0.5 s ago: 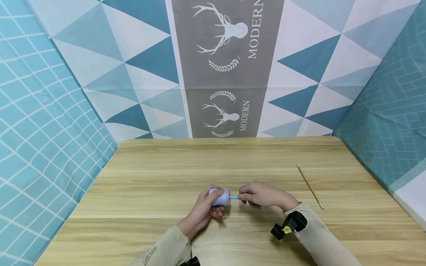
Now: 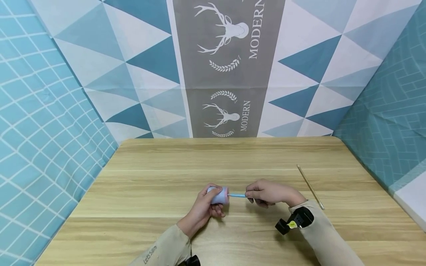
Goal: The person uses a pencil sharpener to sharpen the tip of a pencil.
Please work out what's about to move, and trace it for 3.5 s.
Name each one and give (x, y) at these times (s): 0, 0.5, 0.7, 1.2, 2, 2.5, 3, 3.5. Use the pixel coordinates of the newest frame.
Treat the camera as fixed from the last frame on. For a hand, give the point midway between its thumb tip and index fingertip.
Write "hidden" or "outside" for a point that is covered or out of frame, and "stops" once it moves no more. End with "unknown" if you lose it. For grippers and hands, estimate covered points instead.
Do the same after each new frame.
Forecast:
lavender pencil sharpener with pink lid: (218, 195) (217, 194) (218, 194) (218, 194) (218, 195) (217, 191) (210, 178) (196, 168)
light blue pencil: (245, 197) (252, 194) (256, 185) (283, 165) (293, 183) stops
left hand: (218, 191) (216, 191) (217, 191) (217, 191) (217, 191) (213, 185) (203, 171) (195, 168)
right hand: (246, 202) (249, 198) (251, 187) (275, 161) (287, 181) (286, 182) (287, 182) (286, 172)

